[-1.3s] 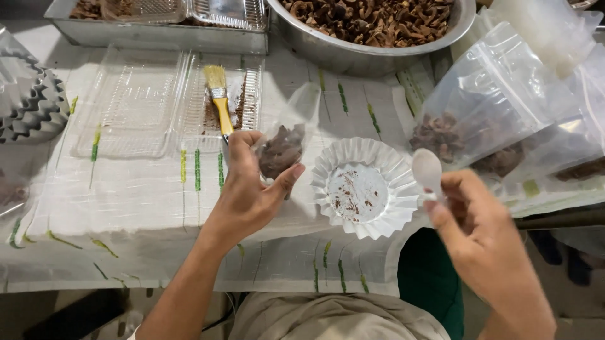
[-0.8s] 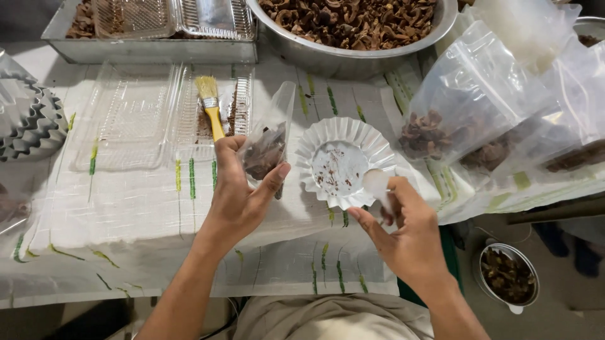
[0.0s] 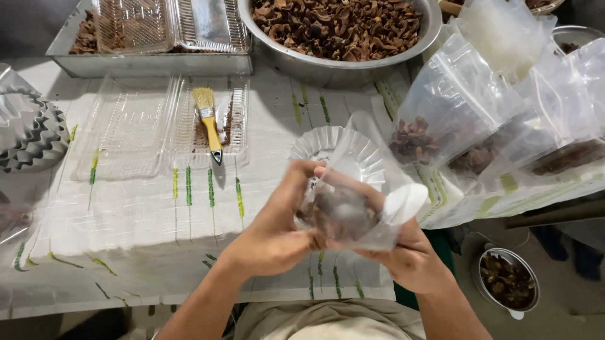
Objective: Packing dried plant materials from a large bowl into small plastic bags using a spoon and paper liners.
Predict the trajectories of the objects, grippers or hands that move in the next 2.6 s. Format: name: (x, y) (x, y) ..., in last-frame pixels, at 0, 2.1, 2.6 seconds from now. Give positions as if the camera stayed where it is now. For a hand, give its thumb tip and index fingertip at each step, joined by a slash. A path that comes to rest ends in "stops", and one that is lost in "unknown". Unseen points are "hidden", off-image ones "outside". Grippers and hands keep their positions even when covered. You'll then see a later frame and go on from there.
small clear plastic bag of dried plant pieces: (348, 200) (441, 28) (437, 56)
white plastic spoon: (403, 205) hidden outside
left hand: (341, 235)/(338, 178) (267, 166)/(268, 158) (271, 170)/(273, 162)
right hand: (357, 239)/(345, 202) (508, 18)/outside (464, 37)/(458, 36)

